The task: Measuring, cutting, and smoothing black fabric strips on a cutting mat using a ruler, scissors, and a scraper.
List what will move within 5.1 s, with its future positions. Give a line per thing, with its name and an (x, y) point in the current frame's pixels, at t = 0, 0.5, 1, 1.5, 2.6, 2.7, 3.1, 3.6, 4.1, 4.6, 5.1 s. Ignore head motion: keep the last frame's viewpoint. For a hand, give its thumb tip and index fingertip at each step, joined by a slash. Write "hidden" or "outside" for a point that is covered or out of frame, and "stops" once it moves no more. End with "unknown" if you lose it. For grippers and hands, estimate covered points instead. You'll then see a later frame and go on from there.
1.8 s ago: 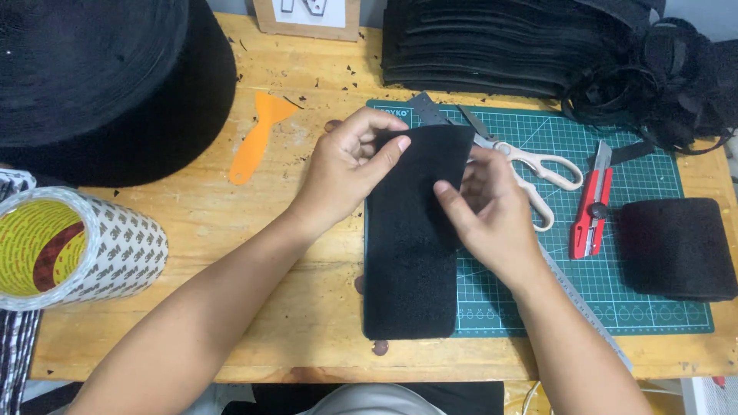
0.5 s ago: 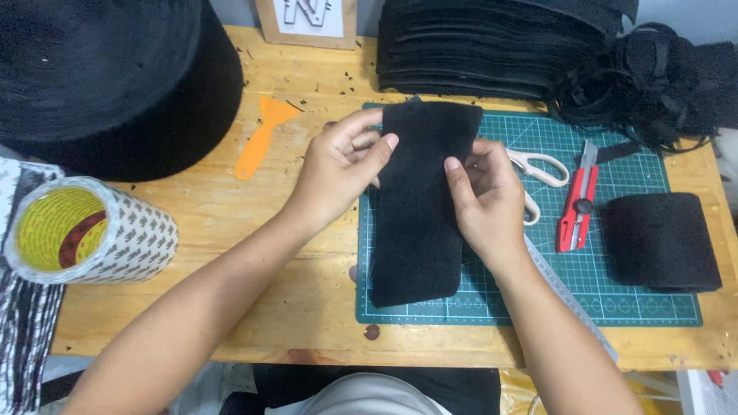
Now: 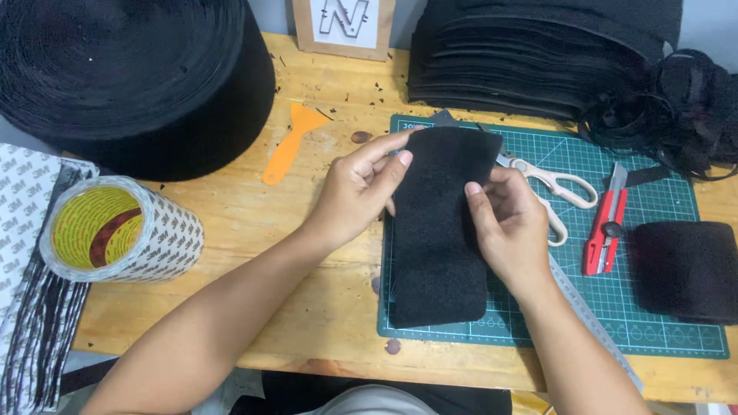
black rectangular fabric strip: (441, 225) (441, 222) (435, 214) (428, 231) (422, 239) (421, 242) (429, 239) (429, 234) stops
orange plastic scraper: (292, 141) (292, 141) (292, 141) (292, 141) (280, 160) (284, 159) (278, 149) (487, 126) (452, 242) (450, 245) (431, 186)
left hand: (403, 159)/(411, 139) (403, 172)/(406, 131) (398, 158)/(401, 121) (404, 193)/(394, 124) (434, 255)/(428, 213) (433, 255)/(430, 214) (436, 260)/(430, 216) (440, 264)/(429, 206) (440, 257)/(418, 219) (439, 290)/(415, 231) (439, 290)/(418, 227)
right hand: (472, 186)/(477, 175) (475, 184)/(482, 173) (460, 197)/(474, 168) (458, 210)/(473, 182) (290, 165)/(276, 153) (292, 168)/(280, 150) (289, 146)/(281, 141) (493, 124)/(502, 115) (466, 265)/(445, 241) (465, 268)/(454, 257) (446, 212)/(417, 180)

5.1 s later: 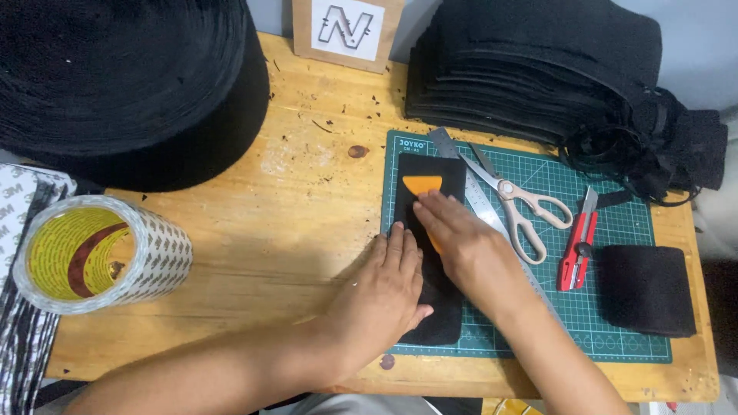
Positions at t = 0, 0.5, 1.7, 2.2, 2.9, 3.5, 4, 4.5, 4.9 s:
orange plastic scraper: (429, 210) (422, 217) (415, 196) (414, 183) (412, 197) (417, 176) (425, 218) (431, 220) (435, 194)
left hand: (432, 308)/(414, 247) (433, 310)/(414, 248) (430, 303)/(409, 251) (429, 302)/(410, 250) (429, 302)/(412, 249) (430, 303)/(410, 253) (427, 304)/(413, 257) (432, 305)/(410, 231) (430, 303)/(412, 235)
right hand: (443, 235)/(417, 204) (433, 245)/(413, 216) (422, 220)/(405, 192) (429, 205)/(405, 176) (418, 224)/(403, 192) (429, 200)/(411, 171) (439, 244)/(416, 213) (449, 244)/(420, 214) (453, 220)/(424, 190)

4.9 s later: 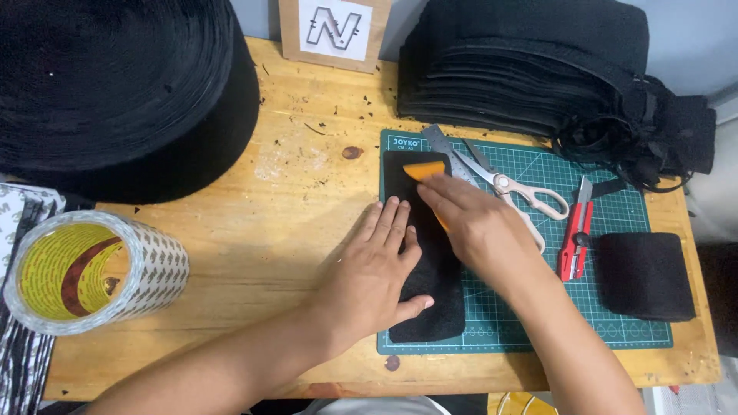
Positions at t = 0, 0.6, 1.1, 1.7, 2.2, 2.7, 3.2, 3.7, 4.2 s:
orange plastic scraper: (432, 190) (446, 209) (416, 207) (486, 177) (468, 204) (424, 219) (450, 216) (502, 183) (525, 170)
left hand: (433, 300)/(410, 233) (432, 302)/(413, 233) (431, 303)/(414, 234) (422, 271)/(417, 224) (424, 270)/(410, 251) (428, 300)/(410, 251) (430, 297)/(409, 253) (429, 280)/(411, 243) (422, 291)/(422, 262)
right hand: (452, 215)/(421, 186) (475, 235)/(435, 204) (425, 232)/(401, 203) (482, 179)/(479, 167) (466, 208)/(467, 209) (429, 245)/(427, 235) (439, 215)/(434, 200) (484, 184)/(487, 180) (513, 176)/(498, 189)

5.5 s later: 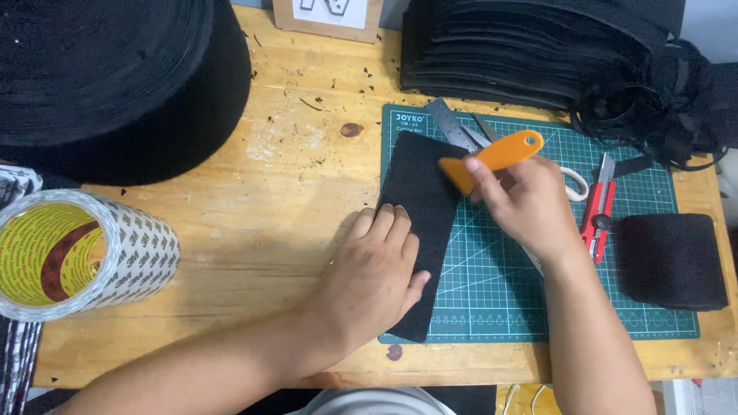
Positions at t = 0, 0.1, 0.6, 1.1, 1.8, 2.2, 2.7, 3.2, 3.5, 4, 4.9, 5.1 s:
orange plastic scraper: (491, 158) (478, 179) (464, 187) (428, 135) (431, 134) (428, 85) (438, 111) (460, 123) (441, 151) (449, 108) (438, 125) (459, 91)
left hand: (430, 275)/(406, 237) (434, 277)/(405, 238) (440, 282)/(410, 236) (441, 284)/(411, 234) (441, 285)/(411, 234) (440, 286)/(407, 238) (441, 286)/(408, 238) (439, 287)/(409, 239) (440, 286)/(408, 239) (442, 288)/(408, 239) (444, 288)/(408, 239) (439, 284)/(408, 239)
right hand: (468, 165)/(475, 190) (456, 192)/(456, 206) (447, 202)/(445, 201) (417, 150)/(415, 143) (421, 151)/(418, 147) (415, 101)/(414, 96) (428, 124)/(427, 114) (451, 138)/(447, 129) (434, 180)/(423, 179) (433, 130)/(430, 128) (429, 152)/(416, 145) (439, 114)/(440, 109)

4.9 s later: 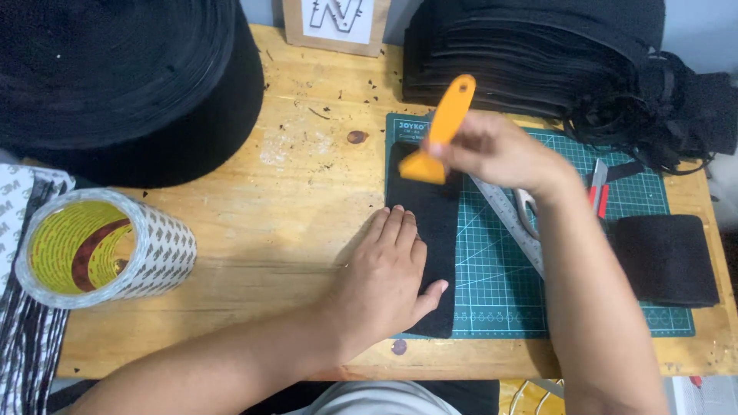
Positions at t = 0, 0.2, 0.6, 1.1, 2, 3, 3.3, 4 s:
orange plastic scraper: (441, 131) (459, 101) (502, 150) (448, 295) (439, 187) (424, 202) (410, 176) (427, 201)
left hand: (447, 285)/(412, 239) (443, 280)/(413, 239) (414, 253)/(416, 228) (424, 253)/(414, 203) (423, 261)/(413, 206) (423, 264)/(410, 213) stops
right hand: (432, 156)/(420, 150) (441, 121)/(442, 117) (484, 164)/(482, 153) (458, 307)/(442, 270) (474, 209)/(434, 170) (446, 206)/(414, 189) (433, 185)/(402, 167) (442, 204)/(416, 188)

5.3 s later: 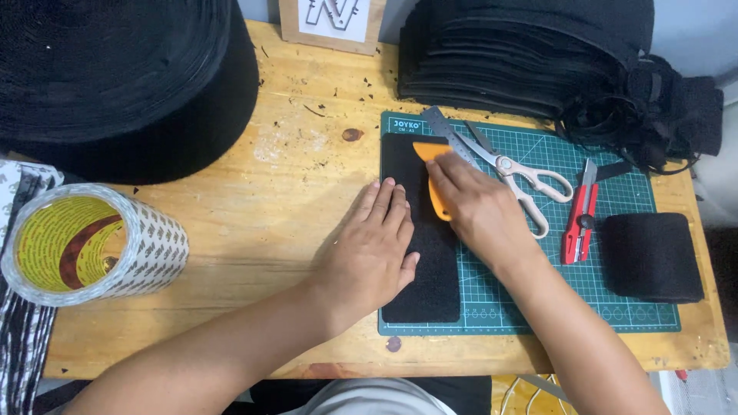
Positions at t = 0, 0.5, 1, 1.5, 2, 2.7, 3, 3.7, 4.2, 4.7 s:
black rectangular fabric strip: (420, 227) (437, 248) (436, 257) (424, 262) (416, 233) stops
orange plastic scraper: (436, 179) (496, 156) (512, 155) (527, 150) (496, 175) (452, 235) (471, 270) (461, 259) (495, 270) (452, 339)
left hand: (418, 258)/(403, 208) (419, 247)/(418, 227) (422, 262)/(418, 231) (410, 260)/(405, 231) (420, 241)/(398, 194) (428, 268)/(402, 180) (425, 270)/(401, 180) (425, 270)/(401, 180) (420, 236)/(403, 180) (403, 226)/(401, 181)
right hand: (454, 185)/(432, 169) (486, 155)/(476, 139) (499, 154)/(491, 138) (516, 146)/(508, 130) (477, 173)/(469, 161) (452, 248)/(432, 223) (471, 284)/(447, 261) (486, 272)/(443, 248) (493, 279)/(472, 252) (498, 344)/(430, 316)

